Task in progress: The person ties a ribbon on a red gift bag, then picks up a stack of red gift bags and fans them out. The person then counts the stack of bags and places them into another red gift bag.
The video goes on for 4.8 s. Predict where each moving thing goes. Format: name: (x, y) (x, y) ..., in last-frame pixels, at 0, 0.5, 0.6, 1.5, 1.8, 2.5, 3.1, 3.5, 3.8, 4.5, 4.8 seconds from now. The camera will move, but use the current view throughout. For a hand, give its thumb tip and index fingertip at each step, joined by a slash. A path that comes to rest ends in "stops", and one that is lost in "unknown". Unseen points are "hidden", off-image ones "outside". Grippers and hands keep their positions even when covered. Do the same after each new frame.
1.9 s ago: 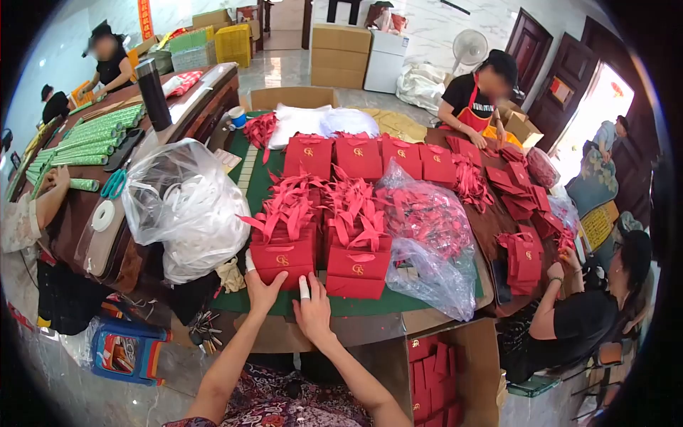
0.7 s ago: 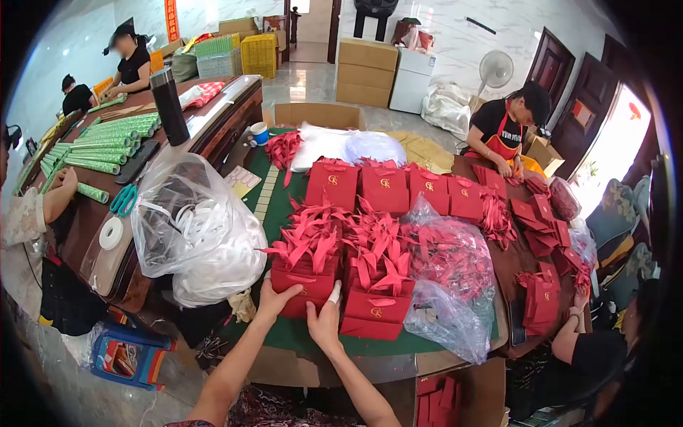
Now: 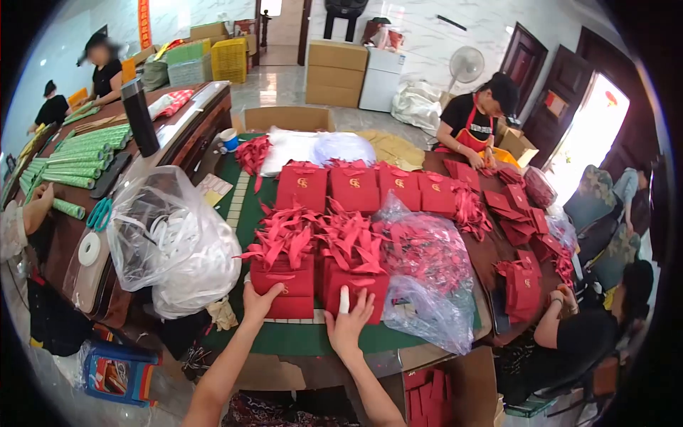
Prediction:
stack of red gift bags with ribbon handles: (283, 280) (285, 280) (287, 279) (284, 278) (285, 276) (283, 271) (278, 274) (275, 276) (275, 283) (286, 327) (288, 328)
left hand: (281, 285)/(263, 268) (283, 285)/(262, 270) (284, 287)/(258, 273) (282, 283)/(267, 268) (283, 283)/(260, 266) (280, 278)/(274, 262) (276, 279)/(269, 264) (269, 280)/(264, 265) (267, 290)/(262, 274) (269, 355)/(272, 336) (282, 357)/(281, 338)

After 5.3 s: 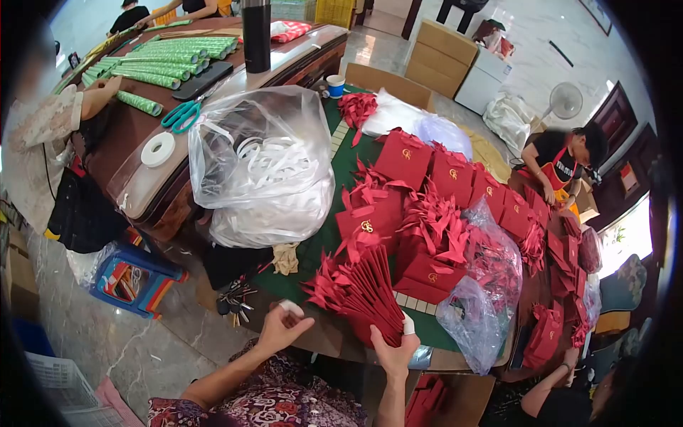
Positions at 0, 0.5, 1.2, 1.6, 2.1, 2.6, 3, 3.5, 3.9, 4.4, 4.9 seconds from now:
left hand: (311, 325)/(305, 313) (334, 279)/(333, 268) (336, 288)/(342, 279) (329, 298)/(333, 291) (331, 301)/(330, 291) (331, 300)/(320, 287) (329, 294)/(329, 278) (327, 312)/(330, 301) (327, 294)/(320, 277) (317, 279)/(320, 267) (340, 266)/(341, 257)

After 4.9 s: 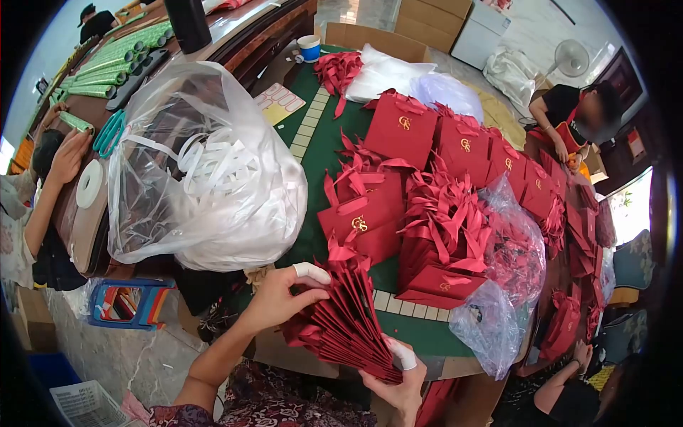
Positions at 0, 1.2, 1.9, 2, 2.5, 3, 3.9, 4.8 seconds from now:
stack of red gift bags with ribbon handles: (344, 325) (340, 323) (352, 324) (351, 324) (357, 335) (352, 335) (350, 335) (346, 333)
left hand: (324, 293)/(324, 279) (292, 303)/(280, 268) (345, 287)/(361, 257) (351, 293)/(366, 264) (334, 306)/(362, 285) (336, 312)/(353, 274) (339, 317)/(350, 278) (311, 394)/(298, 308)
right hand: (360, 371)/(388, 340) (362, 369)/(389, 339) (362, 369)/(391, 337) (364, 367)/(394, 337) (352, 365)/(414, 337) (347, 379)/(411, 332) (337, 379)/(404, 335) (342, 378)/(404, 331)

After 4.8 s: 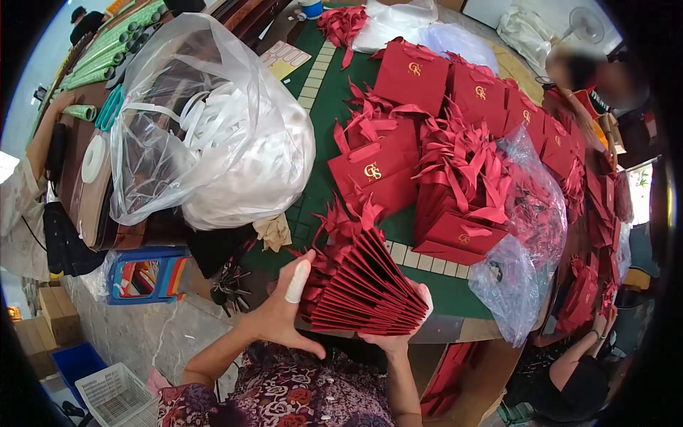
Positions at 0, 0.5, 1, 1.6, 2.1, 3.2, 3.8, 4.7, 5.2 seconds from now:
stack of red gift bags with ribbon handles: (361, 288) (370, 280) (372, 285) (373, 295) (372, 296) (372, 295) (373, 295) (369, 302) (357, 305)
left hand: (323, 355)/(306, 259) (342, 319)/(367, 219) (341, 314)/(361, 249) (343, 322)/(359, 250) (338, 321)/(358, 254) (337, 324)/(354, 254) (337, 323)/(356, 253) (338, 322)/(354, 253) (337, 325)/(355, 264)
right hand: (355, 337)/(422, 287) (360, 320)/(408, 283) (357, 331)/(415, 284) (351, 330)/(432, 293) (397, 345)/(417, 334) (400, 350)/(418, 320) (414, 352)/(424, 309) (399, 346)/(453, 290) (346, 356)/(399, 287)

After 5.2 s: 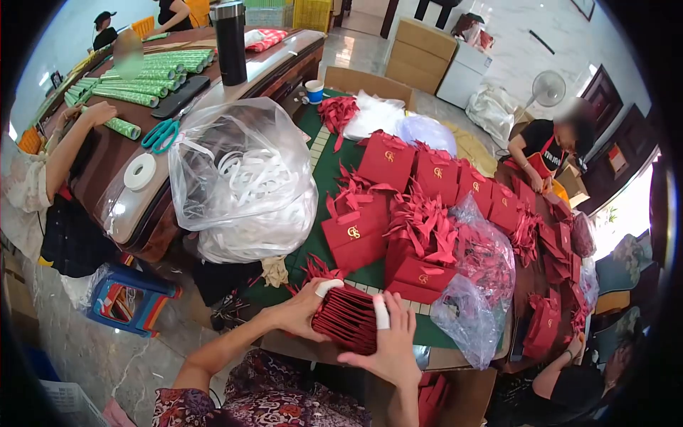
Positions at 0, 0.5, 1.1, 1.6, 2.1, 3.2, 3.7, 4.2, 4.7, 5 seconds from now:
stack of red gift bags with ribbon handles: (347, 316) (342, 318) (359, 307) (367, 343) (362, 357) (371, 368) (371, 369) (372, 372) (407, 380) (397, 373)
left hand: (329, 339)/(345, 288) (334, 333)/(343, 288) (296, 320)/(281, 282) (323, 362)/(324, 353) (332, 343)/(321, 319) (340, 355)/(343, 348) (341, 344)/(342, 336) (325, 337)/(329, 330) (323, 367)/(325, 362) (353, 349)/(347, 347)
right hand: (340, 355)/(378, 297) (347, 344)/(364, 307) (376, 311)/(382, 296) (392, 343)/(388, 333) (394, 362)/(389, 344) (403, 373)/(397, 349) (402, 371)/(399, 347) (400, 363)/(397, 351) (397, 380)/(407, 364) (395, 366)/(404, 351)

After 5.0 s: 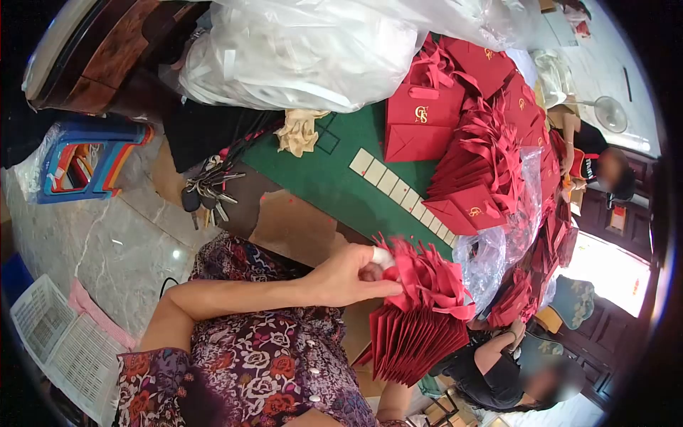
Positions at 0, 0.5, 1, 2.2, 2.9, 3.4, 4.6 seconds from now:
stack of red gift bags with ribbon handles: (418, 320) (422, 321) (390, 279) (422, 273) (438, 290) (496, 288) (556, 228)
left hand: (396, 292)/(386, 283) (393, 249)/(392, 229) (358, 310)/(362, 245) (424, 269)/(430, 215) (450, 294)/(460, 255) (507, 289)/(516, 249) (556, 251)/(561, 234)
right hand: (406, 299)/(414, 280) (406, 298)/(408, 277) (404, 296)/(414, 267) (446, 275)/(467, 252) (472, 281)/(473, 265) (493, 306)/(497, 291) (555, 252)/(551, 245)

